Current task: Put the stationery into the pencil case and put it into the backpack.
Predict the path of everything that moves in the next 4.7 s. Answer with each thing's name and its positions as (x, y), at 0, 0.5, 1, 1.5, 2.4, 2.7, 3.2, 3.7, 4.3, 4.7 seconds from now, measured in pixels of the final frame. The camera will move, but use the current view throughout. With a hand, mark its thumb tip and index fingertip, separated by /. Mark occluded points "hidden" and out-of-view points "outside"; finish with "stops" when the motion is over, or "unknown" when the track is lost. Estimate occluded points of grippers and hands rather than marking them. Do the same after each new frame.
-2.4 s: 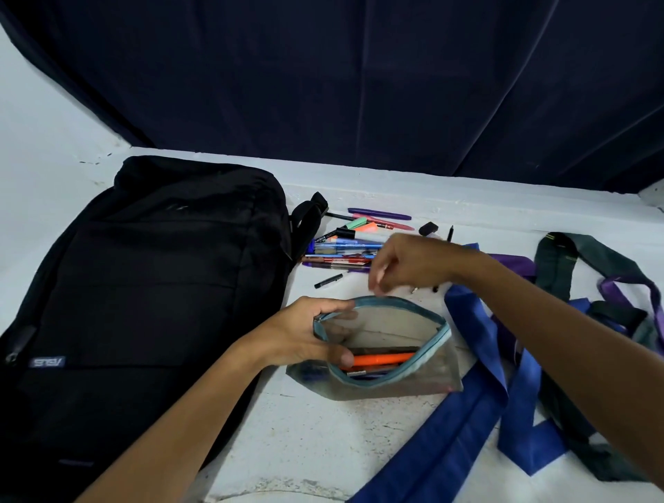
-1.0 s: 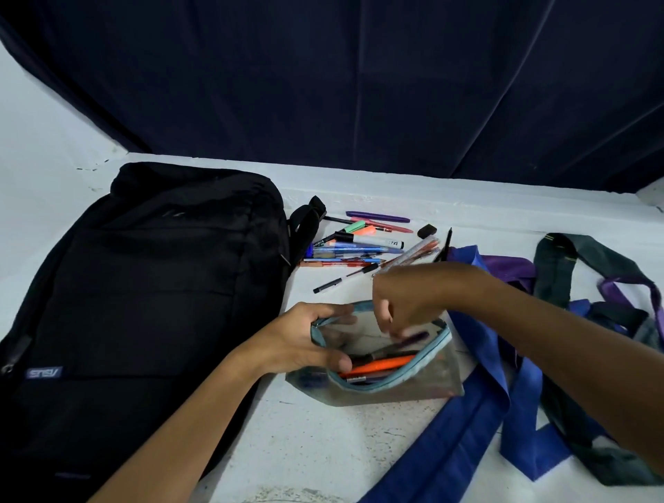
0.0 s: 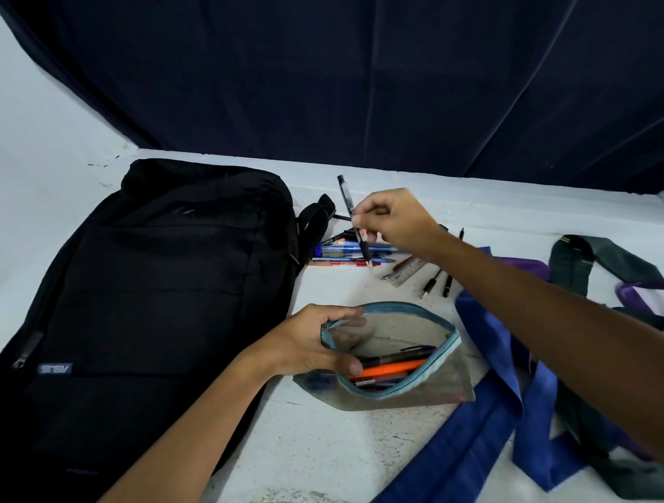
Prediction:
clear pen with black cap and grip: (354, 220) (391, 359) hidden hidden hidden hidden hidden hidden hidden hidden
small clear ruler: (408, 270) (408, 270) (407, 274) (403, 236) (392, 359) (388, 367) stops
thin white pen: hidden hidden hidden (437, 265) (437, 265) (437, 265) (401, 260) (425, 320) hidden hidden
right hand: (354, 221)/(354, 225) (385, 330)/(381, 333) (411, 284)/(390, 266) (388, 239)/(388, 234) (364, 338)/(364, 338) (405, 242)/(395, 248) (397, 259)/(394, 262) (359, 291)/(356, 294) (442, 240)/(445, 250) (451, 266)/(468, 267)

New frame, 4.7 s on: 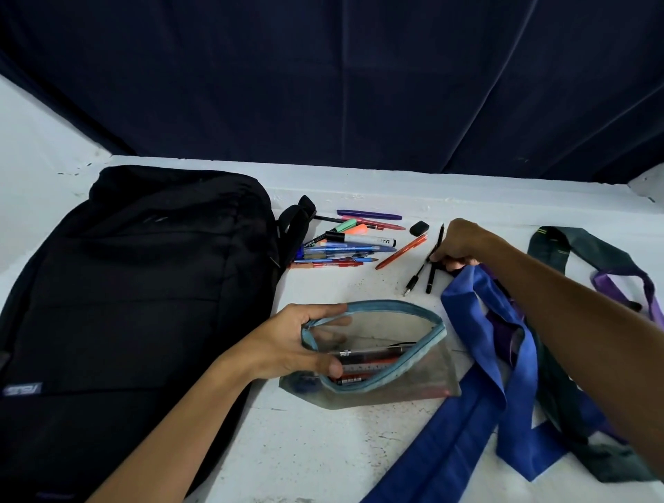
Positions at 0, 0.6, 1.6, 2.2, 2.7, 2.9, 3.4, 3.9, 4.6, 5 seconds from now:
black pencil: (435, 259) (435, 256) (367, 320) (377, 313) (376, 331) (365, 362) hidden hidden hidden hidden
black-grip pen with silver tip: (417, 276) (417, 276) (417, 276) (417, 276) (417, 276) (417, 276) (415, 271) (363, 250) (380, 348) (380, 348)
orange pen: (400, 252) (400, 252) (400, 252) (400, 252) (400, 252) (400, 252) (400, 252) (400, 252) (393, 257) (389, 261)
right hand: (432, 262)/(448, 263) (432, 262)/(444, 266) (373, 312)/(371, 313) (342, 288)/(345, 291) (356, 317)/(354, 316) (365, 295)/(358, 298) (417, 288)/(406, 284) (358, 223)/(355, 221) (403, 252)/(390, 254) (386, 261)/(380, 260)

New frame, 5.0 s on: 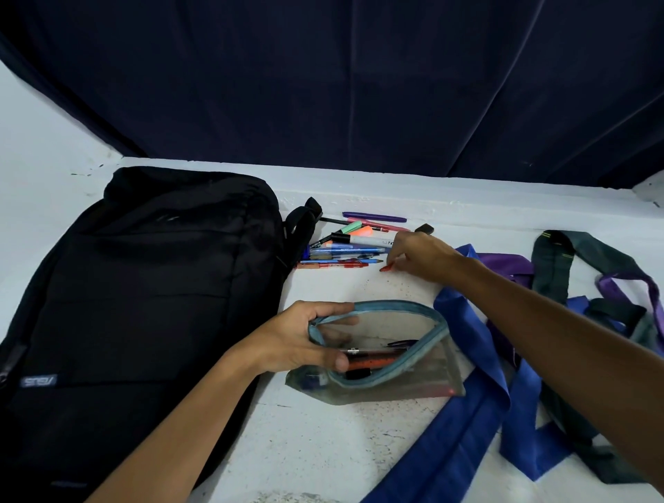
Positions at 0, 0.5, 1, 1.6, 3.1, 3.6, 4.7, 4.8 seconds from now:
orange pen: (394, 262) (376, 300) (373, 358) hidden hidden hidden hidden hidden
dark blue pen with white lettering: (345, 251) (345, 251) (345, 251) (340, 249) (375, 347) stops
red pen: (333, 265) (333, 265) (333, 265) (333, 265) (333, 265) (345, 268) (383, 333) (383, 333)
right hand: (391, 263)/(385, 261) (348, 273)/(348, 279) (380, 245)/(370, 249) (375, 243)/(370, 242) (347, 258)/(341, 256) (369, 269)/(369, 266) (364, 256)/(358, 261) (354, 266)/(353, 268)

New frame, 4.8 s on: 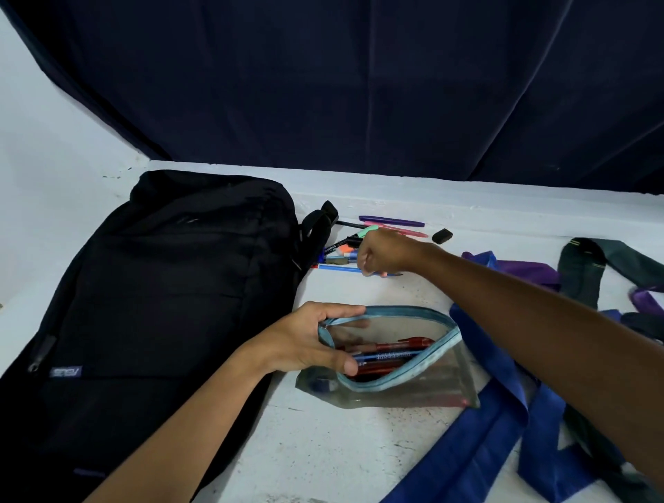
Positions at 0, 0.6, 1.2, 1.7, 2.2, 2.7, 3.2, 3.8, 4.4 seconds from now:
blue pencil with red end: (356, 271) (377, 242) (381, 329) (383, 356) (383, 356) (383, 356) hidden hidden hidden
periwinkle pen: (354, 257) (354, 257) (354, 257) (354, 257) (365, 254) (387, 309) (373, 349) stops
clear pen with beige grip: hidden (354, 262) (354, 262) (354, 262) (354, 262) (354, 262) (354, 262) (356, 266) (382, 327)
right hand: (368, 271)/(367, 274) (392, 254)/(390, 257) (411, 336)/(409, 339) (394, 248)/(386, 254) (375, 258)/(369, 253) (379, 305)/(371, 300) (380, 252)/(369, 254) (371, 267)/(370, 269) (401, 323)/(398, 331)

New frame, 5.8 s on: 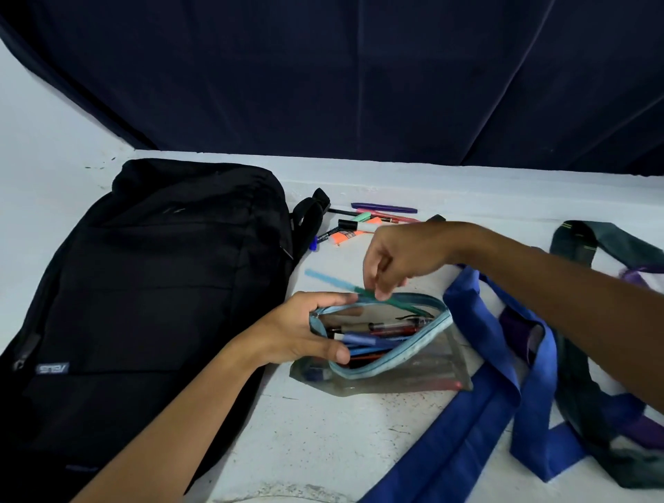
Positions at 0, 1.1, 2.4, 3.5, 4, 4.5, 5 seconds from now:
mesh pencil case with blue zipper: (381, 346) (378, 336) stops
teal and light blue pen: (365, 294) (370, 320) hidden hidden hidden hidden hidden
white marker with black cap: (358, 226) (366, 213) (374, 320) stops
orange highlighter: (353, 232) (353, 232) (353, 244) (384, 346) stops
black highlighter with mint cap: (345, 226) (345, 226) (345, 226) (342, 227) (349, 241) (358, 272) (375, 330)
left hand: (357, 356)/(362, 308) (353, 350)/(356, 296) (351, 351)/(357, 296) (350, 351)/(356, 295) (353, 345)/(361, 295) (354, 347)/(358, 301) (354, 344)/(361, 302)
right hand: (377, 299)/(372, 298) (364, 216)/(365, 216) (362, 244)/(365, 244) (374, 222)/(364, 224) (362, 233)/(361, 239) (365, 278)/(357, 275) (371, 307)/(370, 312)

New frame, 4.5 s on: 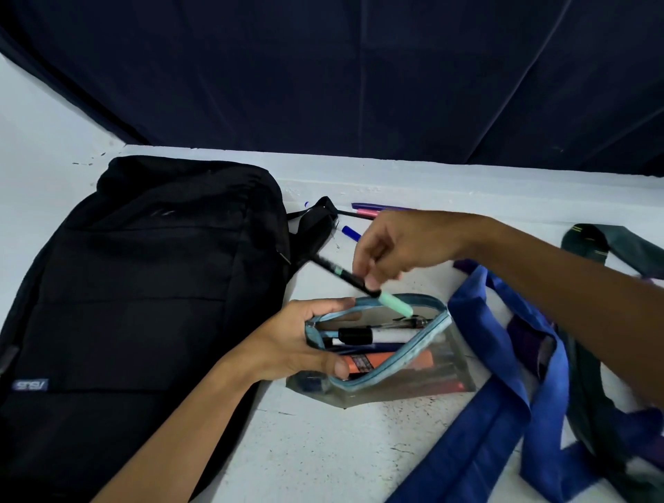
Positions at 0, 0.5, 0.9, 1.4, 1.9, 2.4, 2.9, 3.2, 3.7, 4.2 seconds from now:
mesh pencil case with blue zipper: (380, 352) (380, 354) (381, 353) (380, 353) (381, 357) (381, 353) (379, 354) (383, 357) (384, 357) (383, 339)
black highlighter with mint cap: (361, 285) (379, 348) stops
small black eraser: (440, 223) (440, 223) (436, 225) (383, 256) hidden hidden hidden hidden hidden hidden
whiteboard marker with blue cap: (343, 229) (343, 229) (343, 229) (343, 229) (343, 229) (343, 227) (388, 232) (396, 306) (374, 323) (374, 323)
left hand: (356, 369)/(360, 312) (357, 366)/(364, 313) (353, 371)/(358, 305) (354, 366)/(358, 304) (359, 367)/(367, 314) (352, 373)/(359, 306) (352, 375)/(353, 307) (358, 372)/(364, 315) (356, 383)/(351, 307) (359, 365)/(351, 293)
right hand: (368, 290)/(360, 287) (375, 320)/(374, 325) (431, 234)/(432, 229) (383, 260)/(372, 252) (360, 322)/(355, 322) (348, 235)/(357, 237) (422, 242)/(425, 244) (434, 290)/(433, 288) (388, 294)/(386, 297) (391, 220)/(389, 217)

